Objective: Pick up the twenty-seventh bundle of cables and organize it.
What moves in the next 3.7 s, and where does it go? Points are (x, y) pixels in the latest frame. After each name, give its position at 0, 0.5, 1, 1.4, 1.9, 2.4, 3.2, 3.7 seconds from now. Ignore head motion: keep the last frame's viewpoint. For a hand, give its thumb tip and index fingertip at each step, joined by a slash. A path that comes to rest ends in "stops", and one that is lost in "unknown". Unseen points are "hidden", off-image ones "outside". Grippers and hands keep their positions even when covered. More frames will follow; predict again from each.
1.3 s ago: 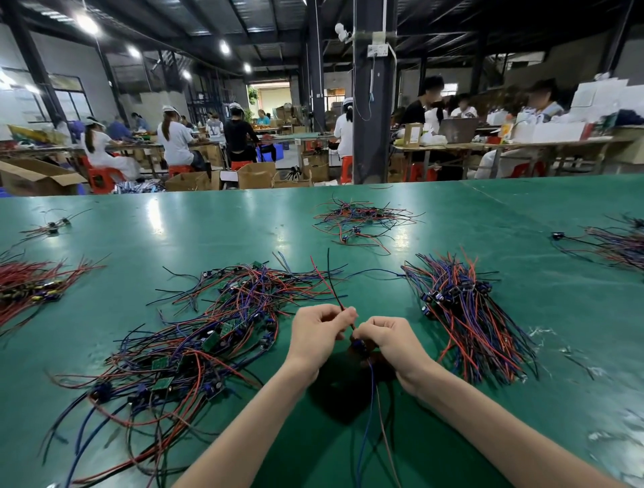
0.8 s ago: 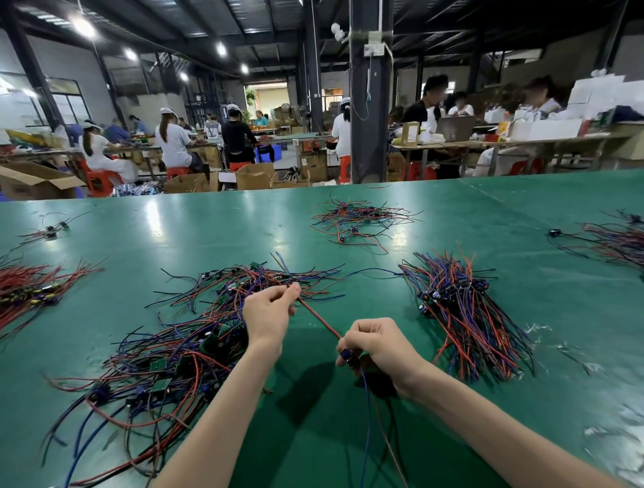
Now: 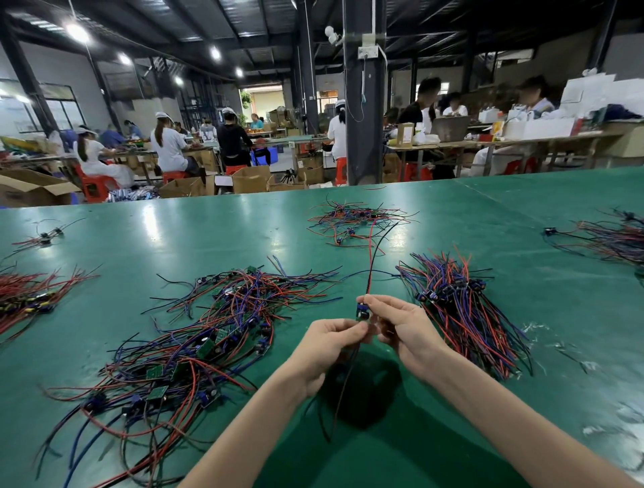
small circuit board with red, black, blue and brown wires: (363, 312) (339, 298) (319, 297) (296, 289) (336, 301) (290, 291) (337, 293) (410, 254)
left hand: (368, 324)/(377, 331) (352, 307)/(365, 312) (330, 305)/(340, 307) (306, 293)/(314, 295) (347, 311)/(359, 315) (301, 297)/(310, 295) (348, 302)/(361, 305) (350, 312)/(365, 316)
right hand: (363, 300)/(357, 303) (341, 328)/(341, 328) (339, 344)/(339, 351) (334, 360)/(334, 369) (340, 332)/(340, 341) (327, 359)/(335, 368) (340, 317)/(340, 329) (412, 275)/(413, 286)

